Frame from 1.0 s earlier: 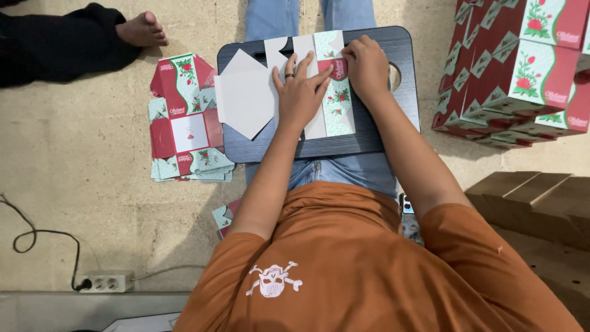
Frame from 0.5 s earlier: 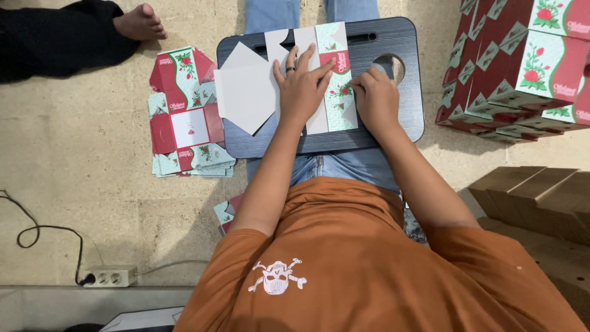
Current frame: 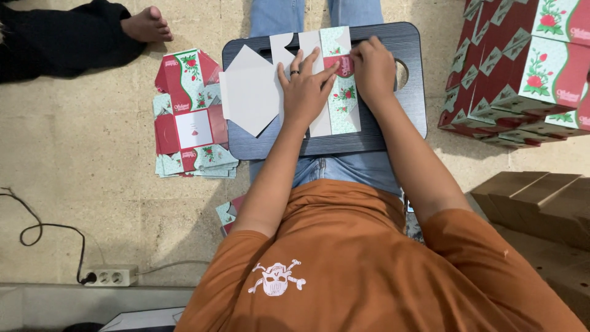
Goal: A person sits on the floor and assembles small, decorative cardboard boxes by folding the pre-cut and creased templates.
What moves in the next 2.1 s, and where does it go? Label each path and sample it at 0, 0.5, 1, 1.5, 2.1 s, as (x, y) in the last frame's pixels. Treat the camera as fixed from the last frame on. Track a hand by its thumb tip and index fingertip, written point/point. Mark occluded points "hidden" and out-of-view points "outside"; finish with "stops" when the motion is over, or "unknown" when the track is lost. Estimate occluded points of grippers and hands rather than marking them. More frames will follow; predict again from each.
right hand: (356, 55)/(356, 59) (360, 83)/(361, 87) (354, 61)/(353, 64) (353, 49)/(352, 55) (356, 77)/(356, 81)

